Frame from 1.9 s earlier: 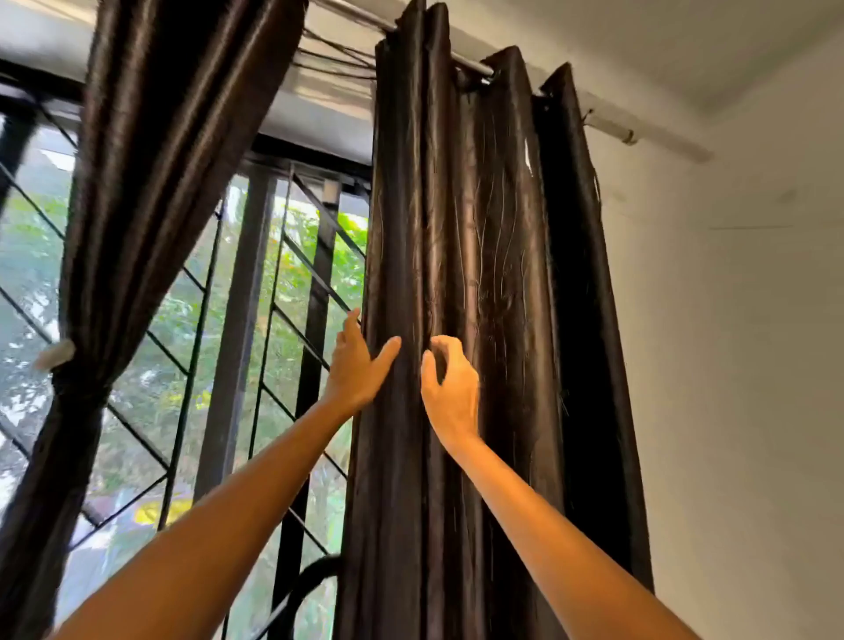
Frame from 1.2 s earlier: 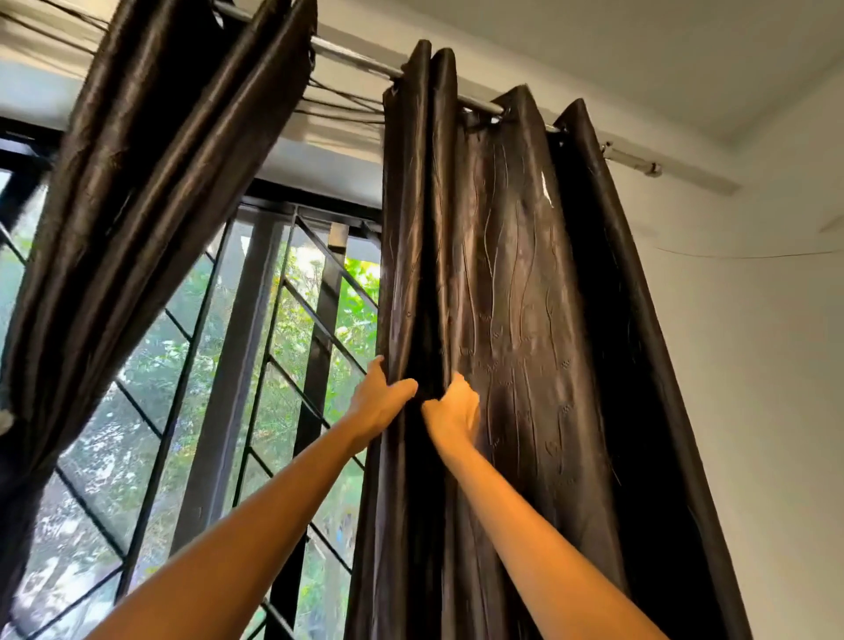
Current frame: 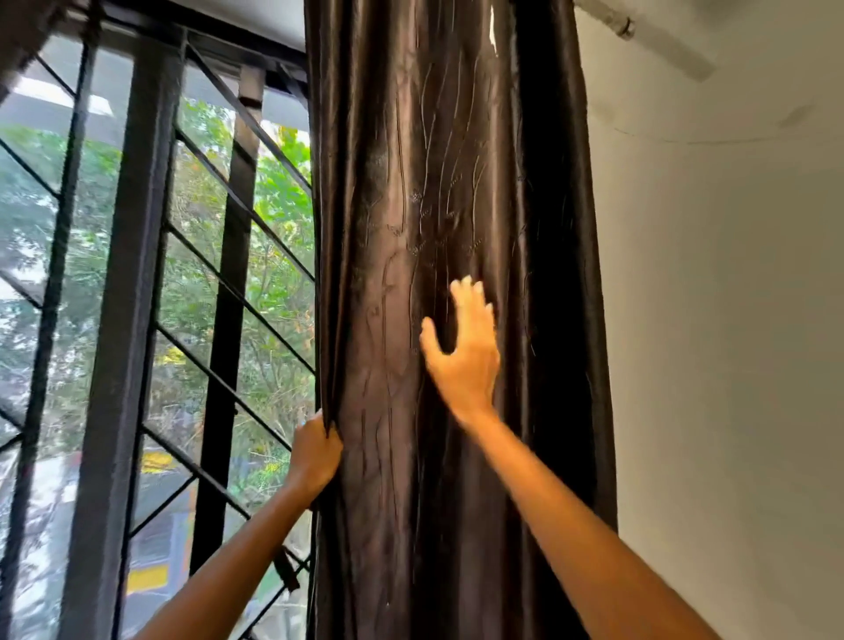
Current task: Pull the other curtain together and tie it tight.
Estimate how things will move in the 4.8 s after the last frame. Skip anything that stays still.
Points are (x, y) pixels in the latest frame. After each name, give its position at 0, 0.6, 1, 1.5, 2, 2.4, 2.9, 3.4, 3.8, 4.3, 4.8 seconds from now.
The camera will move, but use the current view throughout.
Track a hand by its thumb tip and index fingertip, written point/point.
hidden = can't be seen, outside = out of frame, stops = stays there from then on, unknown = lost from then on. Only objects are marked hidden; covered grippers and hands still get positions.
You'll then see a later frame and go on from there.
dark brown patterned curtain: (455, 356) (447, 310) (339, 288) (310, 343) (374, 353) (396, 392) (388, 350) (372, 293) (370, 342) (378, 386) (327, 389)
left hand: (331, 421)/(338, 421) (293, 423)/(301, 439) (198, 425)/(210, 441) (181, 437)/(194, 449) (324, 433)/(312, 400) (375, 418)/(353, 410) (328, 424)/(331, 428) (318, 406)/(303, 398) (311, 421)/(322, 429) (355, 419)/(366, 439) (337, 426)/(324, 423)
right hand: (426, 323)/(459, 287) (457, 245)/(471, 241) (228, 204)/(221, 221) (303, 236)/(290, 241) (342, 398)/(347, 373) (345, 492)/(341, 472) (418, 255)/(457, 214) (397, 308)/(417, 313) (427, 355)/(424, 359) (386, 447)/(381, 460) (306, 474)/(296, 473)

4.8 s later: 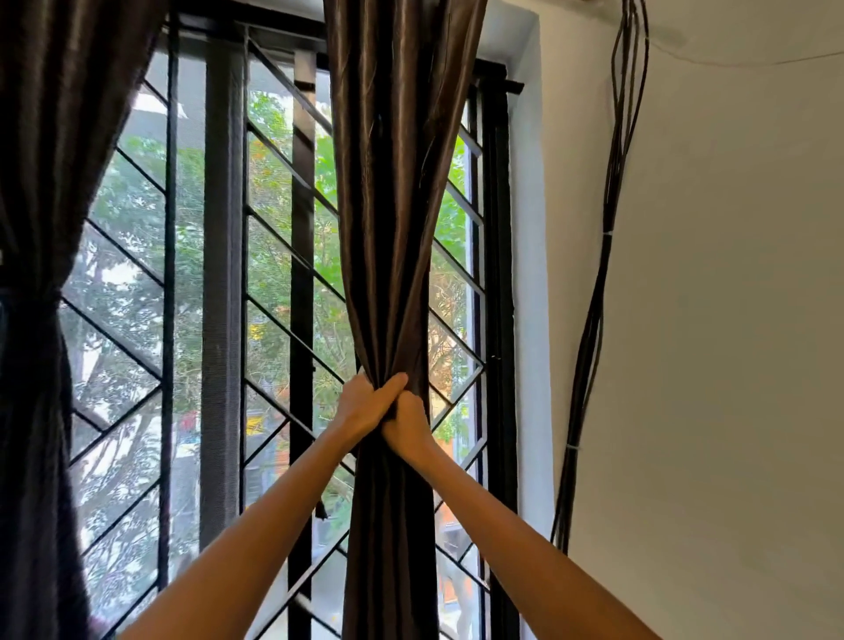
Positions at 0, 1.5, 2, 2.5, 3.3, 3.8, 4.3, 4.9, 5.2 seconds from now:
dark brown patterned curtain: (392, 343) (407, 356) (422, 359) (417, 356) (418, 359) (415, 362) (414, 376) (429, 381) (406, 384)
dark curtain tieback with white tab: hidden (349, 502) (380, 479) (377, 453) (409, 456) (416, 449) (402, 452) (427, 445) (406, 451)
left hand: (403, 375)/(391, 374) (386, 446)/(391, 434) (385, 465)/(381, 477) (379, 448)/(371, 464) (433, 472)/(406, 427) (415, 456)/(385, 408) (418, 435)/(409, 439) (435, 447)/(415, 430) (426, 443)/(415, 444)
right hand: (379, 415)/(371, 415) (388, 387)/(397, 382) (408, 400)/(419, 373) (403, 397)/(419, 372) (402, 396)/(418, 379) (404, 365)/(380, 388) (405, 441)/(394, 455) (415, 450)/(405, 470) (406, 448)/(394, 465)

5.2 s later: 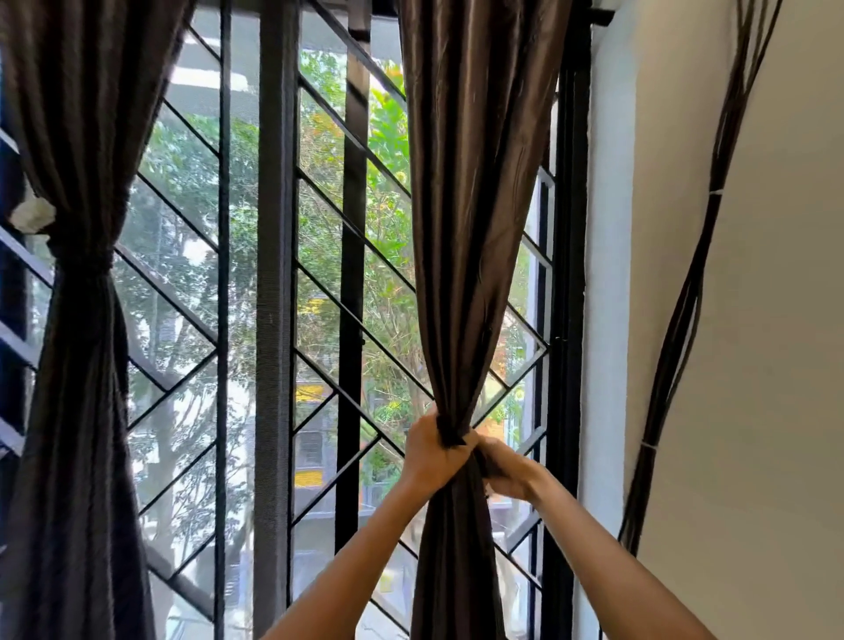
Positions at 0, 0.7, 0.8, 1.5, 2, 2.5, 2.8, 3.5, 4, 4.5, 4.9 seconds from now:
dark brown patterned curtain: (458, 363) (453, 362) (454, 353) (458, 340) (469, 327) (478, 320) (464, 333) (455, 336) (461, 341) (451, 342) (449, 349)
dark curtain tieback with white tab: (455, 435) (462, 436) (462, 435) (463, 410) (490, 385) (474, 385) (464, 414) (478, 414) (458, 403) (456, 415) (457, 419)
left hand: (478, 430)/(465, 429) (463, 425)/(432, 399) (461, 434)/(428, 395) (456, 432)/(459, 420) (502, 399)/(492, 392) (491, 416)/(480, 371) (469, 376)/(482, 381) (470, 388)/(484, 389) (441, 385)/(444, 404) (441, 396)/(443, 402) (457, 394)/(446, 401)
right hand: (455, 431)/(442, 448) (470, 442)/(476, 438) (469, 434)/(477, 428) (458, 390)/(460, 386) (486, 392)/(486, 378) (479, 398)/(487, 388) (474, 403)/(457, 398) (478, 394)/(479, 405) (470, 391)/(473, 398) (466, 417)/(458, 407) (456, 446)/(461, 426)

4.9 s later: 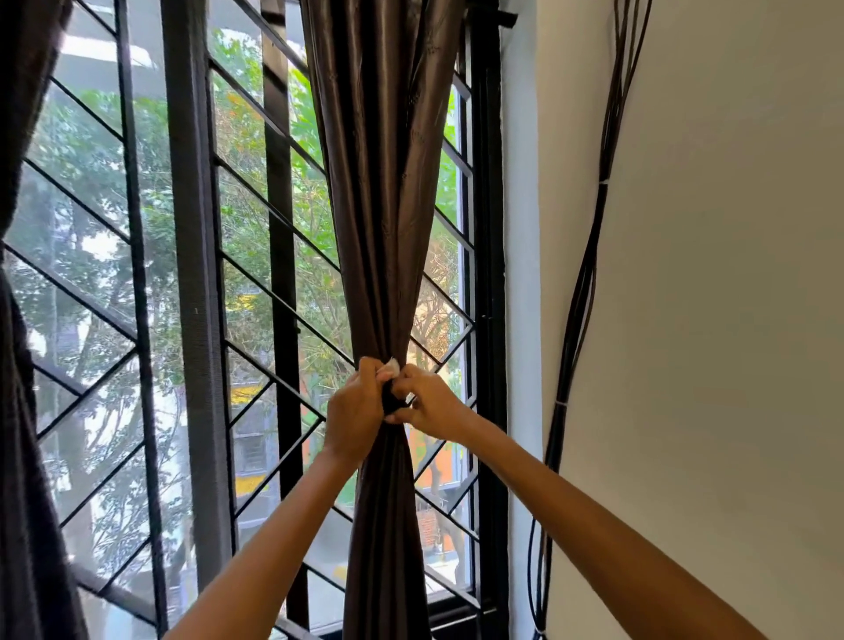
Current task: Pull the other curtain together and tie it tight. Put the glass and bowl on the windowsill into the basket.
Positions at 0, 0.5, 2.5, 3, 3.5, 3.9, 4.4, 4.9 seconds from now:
dark brown patterned curtain: (381, 330) (381, 330) hidden outside stops
dark curtain tieback with white tab: (392, 393) (383, 390) hidden (399, 434) hidden hidden hidden hidden
right hand: (391, 418)/(395, 399) (393, 399)/(395, 407) unknown

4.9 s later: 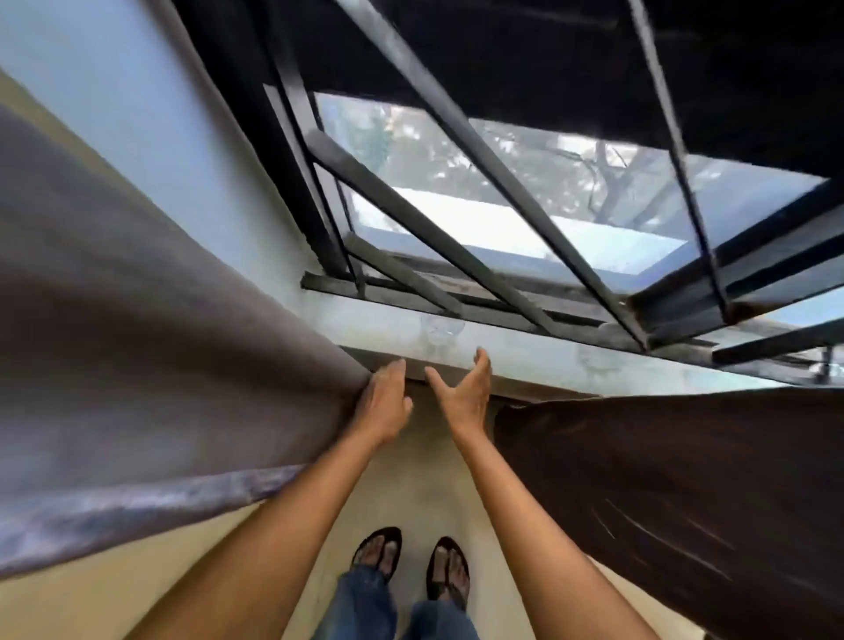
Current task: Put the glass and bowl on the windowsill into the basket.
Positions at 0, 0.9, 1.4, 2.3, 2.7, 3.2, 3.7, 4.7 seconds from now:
clear cut-pattern drinking glass: (442, 329) (458, 395) outside hidden outside outside outside hidden
left hand: (408, 394)/(401, 358) (388, 391)/(395, 358) (475, 600)/(473, 585) outside outside outside outside outside
right hand: (427, 369)/(476, 349) (434, 416)/(478, 386) outside unknown

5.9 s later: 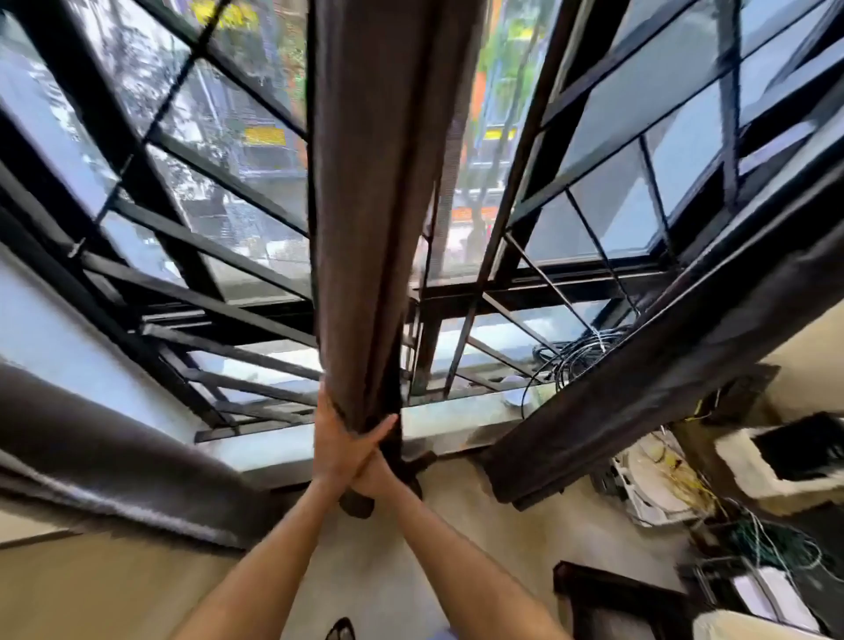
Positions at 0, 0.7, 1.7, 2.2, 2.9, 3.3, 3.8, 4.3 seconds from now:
dark brown pleated curtain: (376, 224) (251, 302) (285, 376) (286, 386) (436, 494) stops
clear cut-pattern drinking glass: hidden (423, 410) (398, 414) (420, 434) (614, 580) outside outside outside
left hand: (389, 416)/(333, 379) (355, 409)/(310, 416) (320, 404)/(327, 418) (341, 428)/(344, 439) (566, 609)/(549, 592) outside outside outside
right hand: (348, 467)/(352, 447) (429, 460)/(430, 442) (384, 416)/(410, 403) (412, 448)/(428, 427) (595, 602)/(621, 561) outside outside outside

